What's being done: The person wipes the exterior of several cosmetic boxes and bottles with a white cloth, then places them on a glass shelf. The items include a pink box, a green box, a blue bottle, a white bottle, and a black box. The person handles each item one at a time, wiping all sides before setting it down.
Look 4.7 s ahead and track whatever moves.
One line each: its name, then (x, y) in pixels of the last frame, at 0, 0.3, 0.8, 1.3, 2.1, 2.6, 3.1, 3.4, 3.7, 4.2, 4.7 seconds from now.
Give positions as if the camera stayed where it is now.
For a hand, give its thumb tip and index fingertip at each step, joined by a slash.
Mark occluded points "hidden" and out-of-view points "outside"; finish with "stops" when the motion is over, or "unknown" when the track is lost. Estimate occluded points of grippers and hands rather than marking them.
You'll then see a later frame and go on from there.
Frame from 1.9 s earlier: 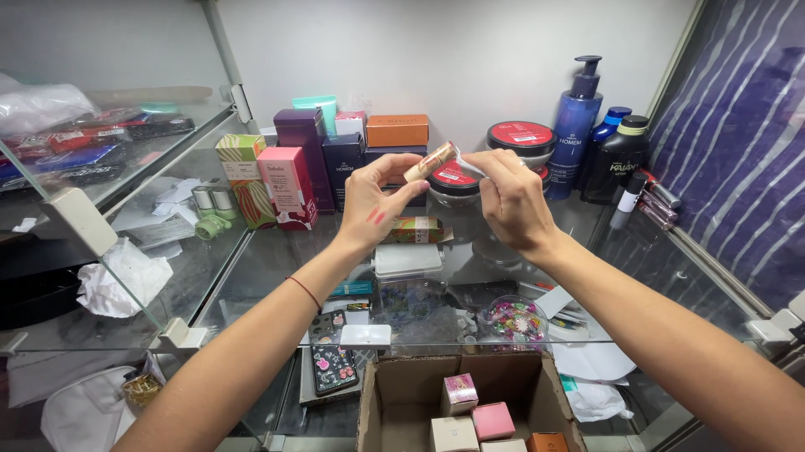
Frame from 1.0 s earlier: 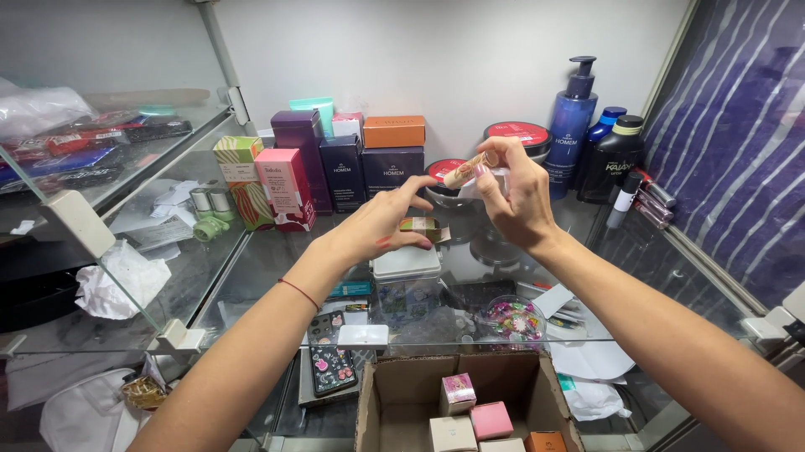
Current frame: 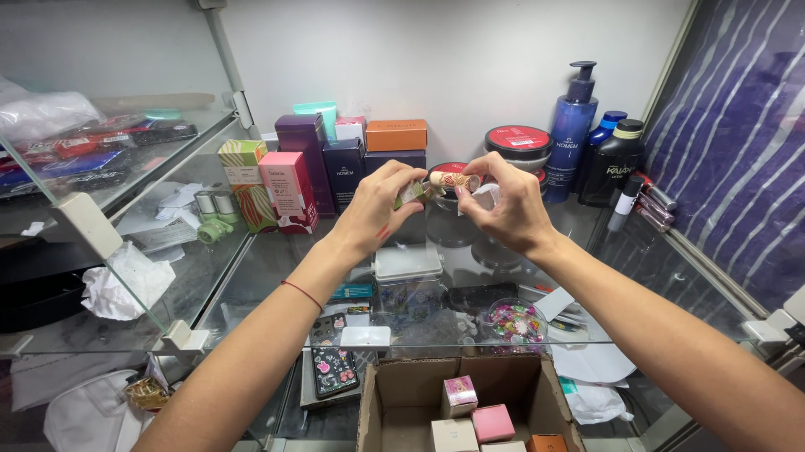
small green lipstick box: (414, 193) (419, 195) (422, 196) (420, 192) (420, 197) (416, 198) (417, 203) (426, 203) (432, 209) (416, 196) (433, 170)
white wiping cloth: (485, 192) (483, 194) (477, 194) (470, 200) (466, 204) (464, 213) (456, 217) (470, 194) (441, 178) (446, 184) (434, 181)
left hand: (422, 206)/(427, 173) (424, 209)/(434, 178) (429, 212)/(440, 178) (434, 206)/(438, 172) (434, 208)/(433, 176) (439, 210)/(435, 181) (436, 218)/(437, 186) (428, 231)/(421, 199) (436, 229)/(433, 205) (436, 211)/(428, 186) (418, 182)/(434, 174)
right hand: (459, 191)/(464, 175) (459, 191)/(462, 175) (460, 178)/(456, 158) (445, 198)/(443, 187) (442, 204)/(431, 189) (439, 206)/(426, 192) (432, 217)/(421, 198) (456, 182)/(446, 168) (460, 186)/(443, 180) (452, 203)/(431, 186) (436, 212)/(411, 206)

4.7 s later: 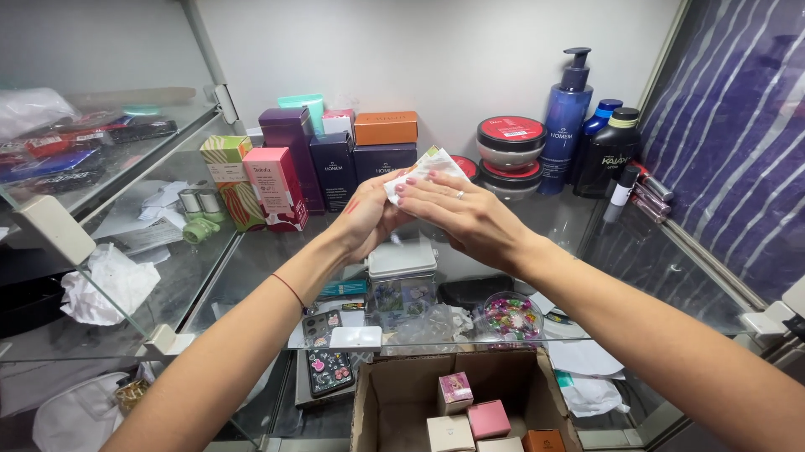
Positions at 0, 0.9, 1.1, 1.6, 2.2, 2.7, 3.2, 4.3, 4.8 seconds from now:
small green lipstick box: (425, 163) (417, 164) (415, 158) (375, 155) (323, 184) (315, 204) (319, 209) (305, 199) (305, 199)
white wiping cloth: (425, 176) (415, 190) (423, 178) (439, 148) (449, 154) (450, 158) (453, 155) (432, 172) (435, 169)
left hand: (410, 176)/(427, 168) (406, 155)/(431, 171) (406, 155)/(429, 171) (396, 161)/(379, 133) (320, 205)/(327, 173) (302, 203)/(305, 176) (299, 201)/(312, 180) unknown
right hand: (429, 208)/(402, 202) (424, 225)/(391, 218) (424, 213)/(394, 205) (455, 170)/(429, 158) (457, 173)/(426, 162) (455, 177)/(428, 168) (455, 179)/(427, 170) (462, 171)/(433, 165) (466, 170)/(439, 163)

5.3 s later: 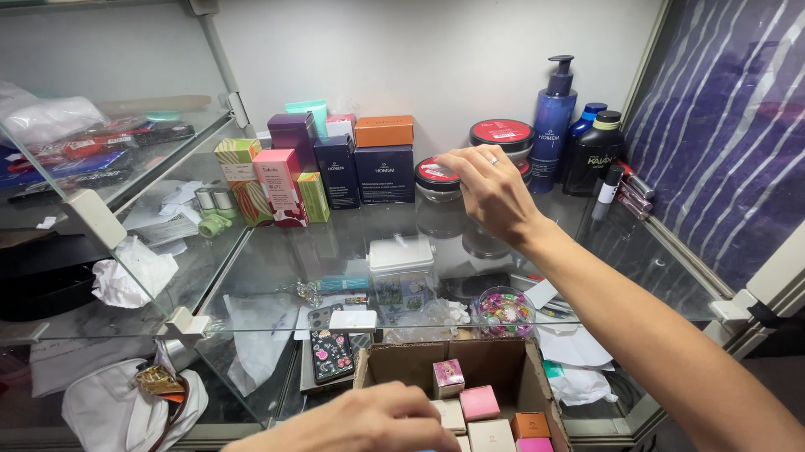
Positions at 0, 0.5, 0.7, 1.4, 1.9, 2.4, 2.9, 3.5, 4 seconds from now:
white wiping cloth: (434, 168) (446, 155) (445, 138) (404, 182) (430, 141) (404, 183) (431, 145) (419, 156) (405, 170)
blue glass perfume bottle: hidden (413, 176) (412, 179) (416, 162) (432, 187) (418, 156) (426, 190) (412, 161) (418, 166)
left hand: outside (403, 120)/(410, 126) (413, 129)/(417, 144) (389, 132)/(438, 152) (405, 129)/(451, 140) (351, 127)/(417, 129) (387, 133)/(448, 154) (391, 139)/(419, 156) (390, 137)/(430, 152)
right hand: (468, 165)/(440, 161) (474, 160)/(447, 143) (472, 153)/(447, 132) (404, 223)/(391, 189) (407, 233)/(422, 138) (402, 213)/(392, 186) (419, 200)/(421, 144) (434, 185)/(418, 152) (417, 197)/(398, 170)

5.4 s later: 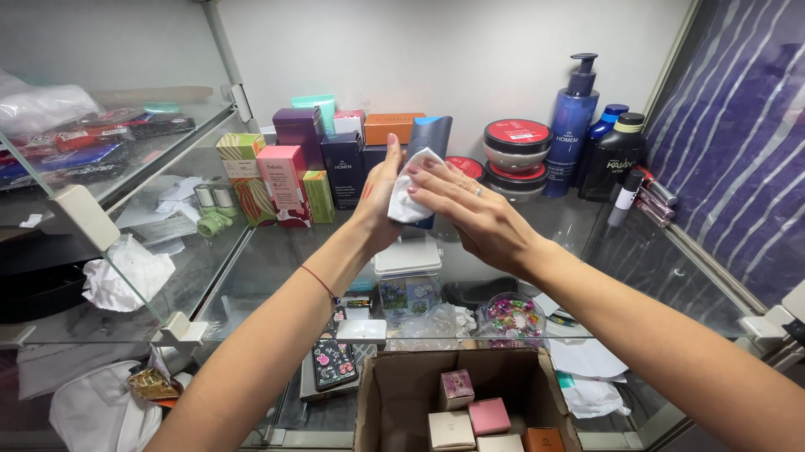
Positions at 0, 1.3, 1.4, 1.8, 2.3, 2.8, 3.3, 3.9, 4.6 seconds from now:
white wiping cloth: (414, 187) (426, 202) (442, 186) (461, 157) (459, 160) stops
blue glass perfume bottle: (424, 167) (401, 155) (393, 146) (382, 171) (358, 182) (356, 182) (357, 184) (349, 183) (347, 182)
left hand: (398, 136)/(433, 158) (384, 118)/(418, 141) (373, 109)/(405, 129) (395, 160)/(389, 141) (368, 177)/(355, 148) (362, 176)/(346, 142) (358, 179)/(360, 141) (344, 191)/(344, 142) (337, 190)/(339, 140)
right hand: (440, 207)/(410, 194) (429, 225)/(413, 221) (449, 205)/(435, 199) (472, 178)/(451, 167) (468, 176)/(447, 169) stops

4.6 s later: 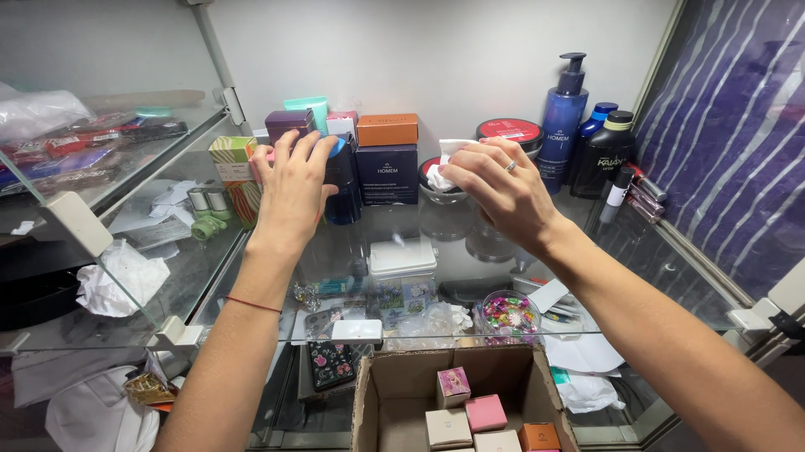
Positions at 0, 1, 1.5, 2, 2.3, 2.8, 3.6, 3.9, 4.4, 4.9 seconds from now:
white wiping cloth: (448, 163) (452, 161) (450, 163) (450, 162) (451, 160) (420, 178) (419, 153) (423, 144) (396, 201) (439, 139)
white pump bottle: hidden hidden hidden hidden (410, 309) (413, 206) (416, 203) (419, 192) (414, 165) (427, 191)
purple bottle cap: hidden hidden hidden hidden (369, 264) (412, 156) hidden hidden (422, 123) (430, 132)
right hand: (458, 175)/(439, 171) (462, 172)/(445, 167) (463, 171)/(445, 167) (468, 169)/(447, 166) (482, 161)/(452, 160) (443, 206)/(415, 196) (406, 248)/(410, 158) (406, 230)/(417, 148) (409, 223)/(389, 208) (443, 171)/(431, 143)

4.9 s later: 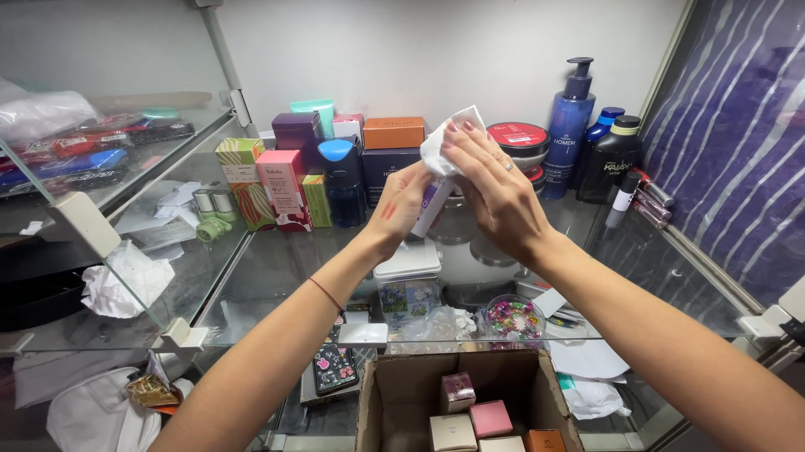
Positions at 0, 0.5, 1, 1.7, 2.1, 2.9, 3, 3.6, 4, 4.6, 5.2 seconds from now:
white wiping cloth: (449, 142) (475, 146) (415, 185) (482, 174) (494, 190) (485, 216) (482, 219) (490, 184) (483, 169) (462, 186) (480, 181)
white pump bottle: (435, 195) (431, 186) (416, 162) (437, 179) (455, 204) (442, 193) (445, 193) (430, 179) (452, 200) (446, 194) (411, 165)
purple bottle cap: (440, 135) (447, 143) (417, 121) (451, 162) (480, 194) (471, 192) (471, 199) (462, 185) (464, 211) (449, 188) (434, 165)
left hand: (441, 160)/(452, 184) (441, 157)/(450, 155) (395, 141)/(425, 145) (453, 193)/(447, 149) (474, 221)/(459, 194) (476, 222)/(461, 181) (475, 224)/(457, 186) (475, 201)/(449, 179) (471, 227)/(453, 193) (439, 200)/(443, 137) (440, 176)/(393, 119)
right hand: (454, 175)/(442, 147) (486, 161)/(471, 138) (446, 202)/(412, 188) (467, 174)/(479, 163) (467, 170)/(487, 200) (482, 151)/(460, 207) (476, 155)/(453, 212) (503, 141)/(479, 159) (477, 161)/(474, 164) (452, 180)/(446, 175) (490, 159)/(473, 159)

